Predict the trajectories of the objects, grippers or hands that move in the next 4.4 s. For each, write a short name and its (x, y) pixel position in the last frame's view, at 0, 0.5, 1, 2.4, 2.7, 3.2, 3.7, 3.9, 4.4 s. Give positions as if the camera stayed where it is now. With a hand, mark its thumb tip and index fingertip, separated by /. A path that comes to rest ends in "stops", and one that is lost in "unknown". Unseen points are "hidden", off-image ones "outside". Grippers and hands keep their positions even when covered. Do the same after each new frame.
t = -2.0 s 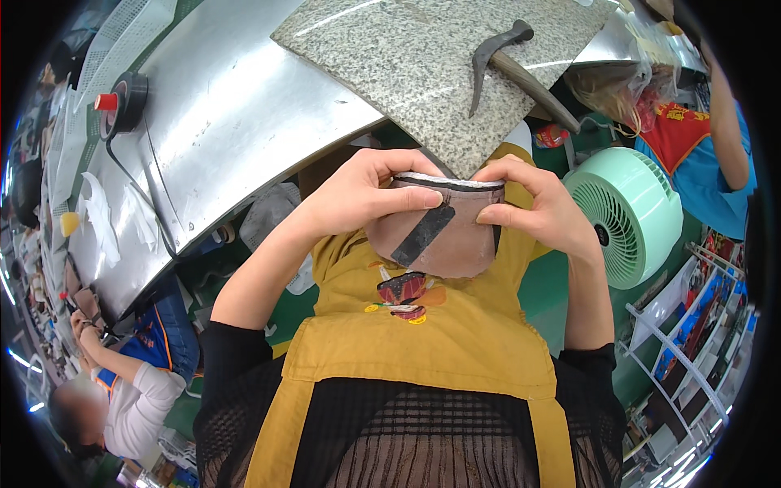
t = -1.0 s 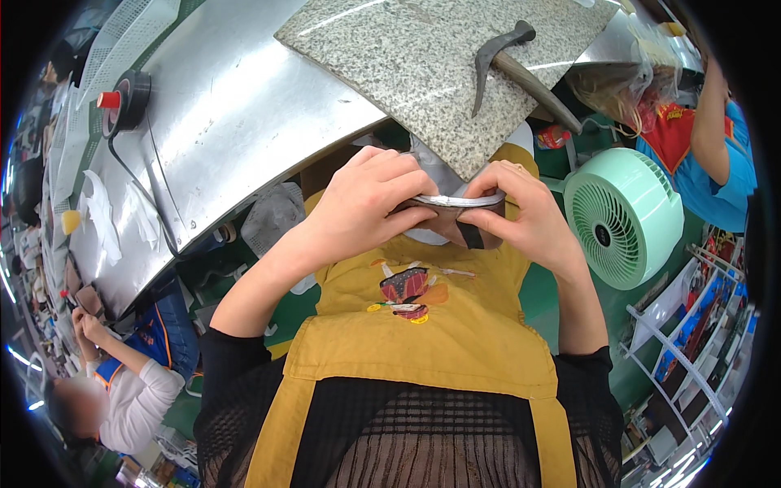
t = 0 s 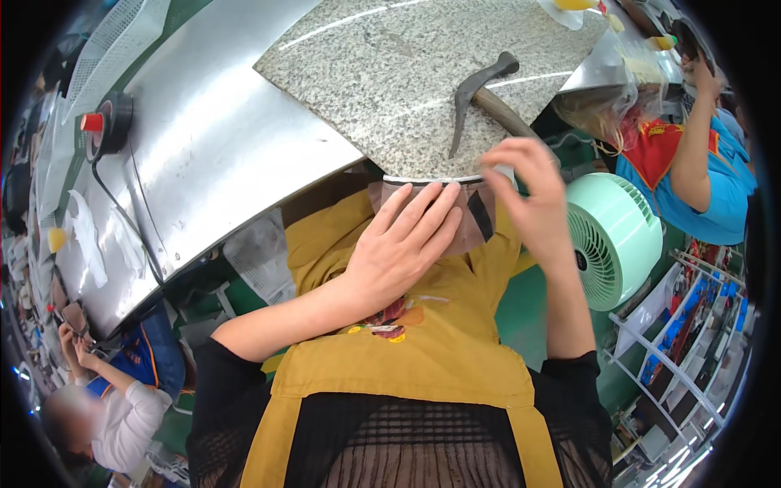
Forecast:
cobbler's hammer with wooden handle: (489, 102) (530, 129) (518, 205) (519, 175) (507, 179) (475, 190) (513, 190) (509, 199) (491, 217)
left hand: (430, 249)/(452, 212) (437, 243)/(451, 213) (439, 242)/(455, 211) (436, 257)/(446, 221) (433, 251)/(445, 222) (432, 260)/(446, 226) (459, 252)/(474, 221) (462, 257)/(473, 227) (427, 226)/(431, 201)
right hand: (486, 173)/(489, 160) (520, 146)/(520, 129) (517, 224)/(511, 185) (493, 229)/(475, 184) (485, 231)/(470, 177) (467, 219)/(449, 172) (506, 202)/(501, 200) (499, 212)/(493, 186) (497, 229)/(485, 193)

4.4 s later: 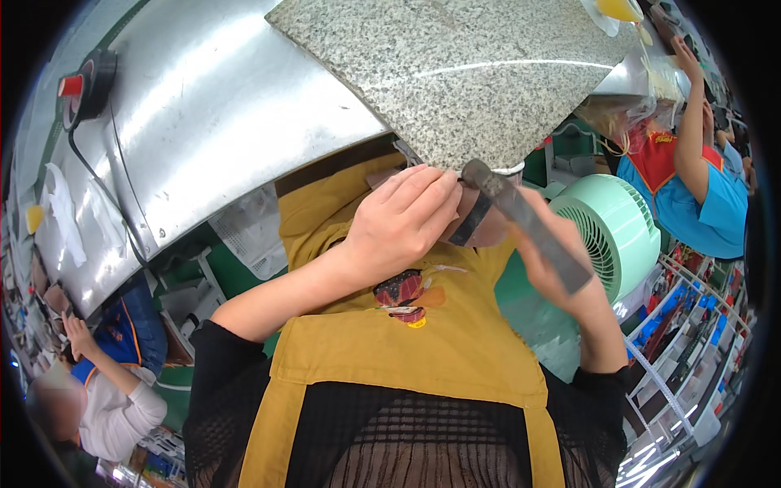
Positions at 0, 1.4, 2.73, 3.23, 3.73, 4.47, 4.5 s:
brown leather shoe upper: (459, 207) (451, 210) (440, 212) (433, 214) (444, 218) (440, 210) (439, 210)
cobbler's hammer with wooden handle: (522, 217) (567, 205) (525, 216) (508, 225) (568, 203) (536, 209) (539, 211)
left hand: (446, 213)/(455, 189) (454, 183)/(470, 172) (424, 190)/(442, 179) (424, 190)/(439, 177) (459, 185)/(457, 175) (423, 178)/(444, 170) (423, 178)/(444, 170)
right hand: (523, 228)/(515, 189) (549, 223)/(543, 209) (514, 237)/(510, 188) (503, 234)/(492, 195) (552, 219)/(540, 217) (524, 225)/(515, 190) (523, 227)/(514, 190)

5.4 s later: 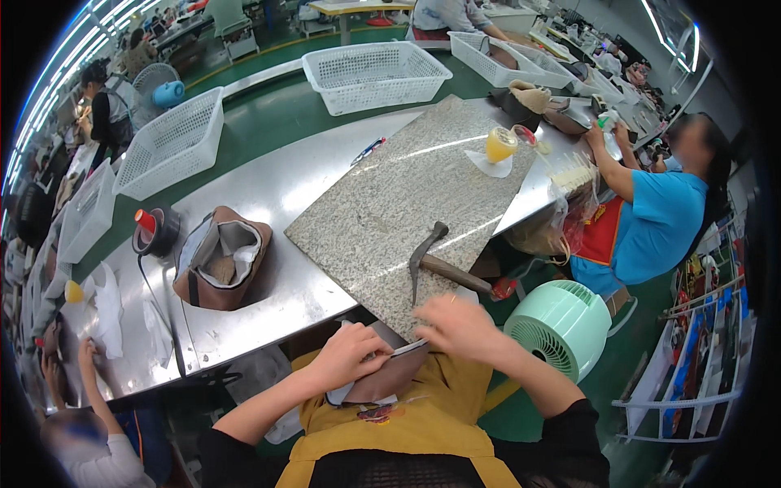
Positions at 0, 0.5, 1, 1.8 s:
brown leather shoe upper: (383, 370) (369, 371) (339, 105) (351, 69)
brown leather shoe upper: (223, 260) (223, 260) (223, 260) (251, 233)
left hand: (382, 358)/(385, 354) (329, 347)/(333, 341) (269, 311)/(274, 305) (252, 237)/(253, 221)
right hand: (420, 331)/(420, 309) (408, 373)/(409, 362) (406, 52)/(403, 52) (448, 264)/(436, 241)

